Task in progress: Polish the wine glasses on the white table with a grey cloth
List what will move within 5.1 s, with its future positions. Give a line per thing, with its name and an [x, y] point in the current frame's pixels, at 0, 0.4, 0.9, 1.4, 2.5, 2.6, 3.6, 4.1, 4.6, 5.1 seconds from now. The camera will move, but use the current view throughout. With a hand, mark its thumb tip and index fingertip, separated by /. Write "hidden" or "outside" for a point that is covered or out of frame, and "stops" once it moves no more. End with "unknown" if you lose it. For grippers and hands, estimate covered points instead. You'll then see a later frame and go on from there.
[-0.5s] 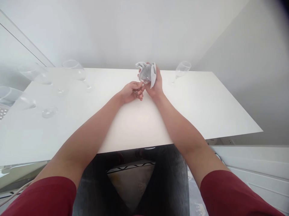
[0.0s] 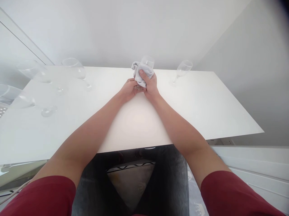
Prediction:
grey cloth: [141, 73] [145, 72] [137, 80] [137, 86] [136, 78] [143, 76] [142, 78] [141, 80] [125, 86] [128, 81]
clear wine glass: [145, 69] [155, 64] [133, 70] [137, 71] [129, 68] [127, 67] [130, 65] [129, 65] [131, 69] [123, 65]
left hand: [143, 82]/[142, 85] [136, 71]/[136, 75] [134, 68]/[136, 65] [135, 67]/[141, 72] [124, 63]/[130, 63] [121, 63]/[127, 61] [125, 62]/[133, 63] [122, 62]/[133, 62] unknown
right hand: [139, 68]/[139, 69] [150, 65]/[145, 69] [129, 79]/[134, 80] [132, 76]/[134, 81] [137, 71]/[138, 74] [143, 68]/[142, 71] [143, 69]/[142, 73] [146, 65]/[142, 76] [125, 84]/[121, 80] [127, 79]/[127, 75]

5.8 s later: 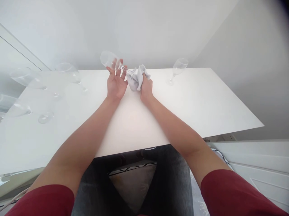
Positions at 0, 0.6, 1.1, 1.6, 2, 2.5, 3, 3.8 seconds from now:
grey cloth: [137, 78] [130, 89] [130, 92] [175, 103] hidden hidden hidden [174, 130]
clear wine glass: [113, 63] [131, 72] [131, 75] [178, 74] stops
left hand: [107, 65]/[117, 59] [131, 73]/[128, 66] [129, 73]/[130, 69] [123, 72]/[129, 74] [131, 74]/[122, 86] [143, 91]/[128, 97] [133, 98]/[119, 105] [106, 129]/[91, 135]
right hand: [141, 71]/[139, 77] [132, 91]/[125, 86] [132, 95]/[128, 89] [177, 104]/[172, 93] [175, 102]/[172, 90] [173, 100]/[171, 86] [173, 109]/[171, 97] [154, 135]/[159, 131]

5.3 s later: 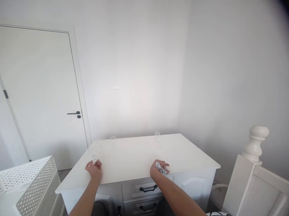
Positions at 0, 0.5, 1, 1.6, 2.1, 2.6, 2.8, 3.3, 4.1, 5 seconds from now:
grey cloth: [161, 169] [162, 168] [139, 165] [131, 161] [132, 160] [129, 161] [127, 159] [131, 158] [128, 159] [130, 160]
clear wine glass: hidden [97, 151] [119, 156] [121, 155] [123, 154] [123, 154] [122, 153] [123, 155] stops
right hand: [154, 163]/[155, 165] [148, 159]/[151, 165] [138, 160]/[140, 157] [132, 162]/[131, 157] [131, 163]/[129, 158] [131, 158]/[127, 159] [128, 165]/[124, 157] [132, 158]/[129, 158] [130, 164]/[127, 156] [130, 163]/[127, 158]

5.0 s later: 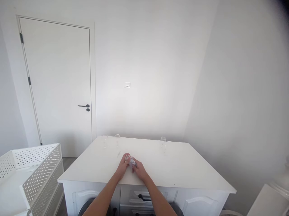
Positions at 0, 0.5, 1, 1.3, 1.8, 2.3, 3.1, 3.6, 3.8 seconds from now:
grey cloth: [132, 162] [140, 159] [140, 158] [145, 154] [141, 157] [137, 160] [141, 157] [134, 161] [143, 156]
clear wine glass: [123, 156] [130, 158] [136, 160] [140, 156] [138, 159] [138, 160] [137, 158] [135, 160] [139, 158]
left hand: [130, 156]/[130, 156] [135, 163]/[136, 161] [132, 161]/[135, 159] [133, 162]/[134, 157] [134, 165]/[136, 163] [134, 168]/[137, 166] [130, 161]/[132, 161] [134, 163]/[135, 157] [134, 163]/[135, 160]
right hand: [132, 165]/[129, 160] [139, 158]/[139, 158] [144, 156]/[142, 156] [146, 157]/[146, 157] [140, 160]/[139, 152] [138, 163]/[136, 156] [139, 161]/[139, 152] [136, 162]/[135, 155] [140, 158]/[142, 152]

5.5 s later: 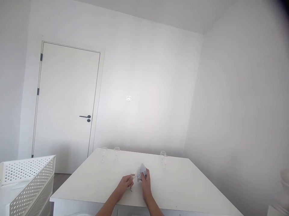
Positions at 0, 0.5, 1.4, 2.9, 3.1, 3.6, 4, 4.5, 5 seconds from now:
grey cloth: [142, 172] [140, 173] [139, 174] [137, 176] [139, 174] [137, 182] [139, 175] [135, 176] [134, 180]
clear wine glass: [139, 174] [138, 177] [136, 175] [135, 175] [137, 174] [135, 178] [136, 174] [133, 175] [129, 176]
right hand: [141, 173]/[141, 169] [143, 173]/[142, 169] [138, 178]/[136, 173] [138, 177]/[138, 175] [139, 174]/[138, 173] [140, 173]/[137, 178] [138, 179]/[137, 171] [135, 182]/[132, 172] [135, 180]/[134, 177]

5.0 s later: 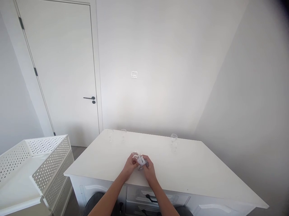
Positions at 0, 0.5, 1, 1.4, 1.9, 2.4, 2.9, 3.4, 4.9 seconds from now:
grey cloth: [142, 162] [140, 162] [140, 163] [142, 166] [145, 167] [146, 173] [154, 169] [158, 171] hidden
clear wine glass: [136, 158] [135, 156] [137, 157] [137, 156] [140, 155] [145, 160] [148, 158] [149, 160] [147, 157]
left hand: [141, 160]/[139, 155] [137, 155]/[135, 152] [136, 158]/[139, 154] [144, 155]/[140, 154] [146, 154]/[143, 155] [151, 162]/[148, 155] [150, 159]/[147, 154] [153, 157]/[151, 158] [154, 158]/[148, 152]
right hand: [143, 162]/[141, 158] [142, 164]/[140, 162] [138, 164]/[143, 164] [140, 166]/[143, 169] [142, 168]/[147, 169] [150, 159]/[144, 157] [155, 161]/[154, 163] [157, 165]/[157, 168] [149, 173]/[144, 168]

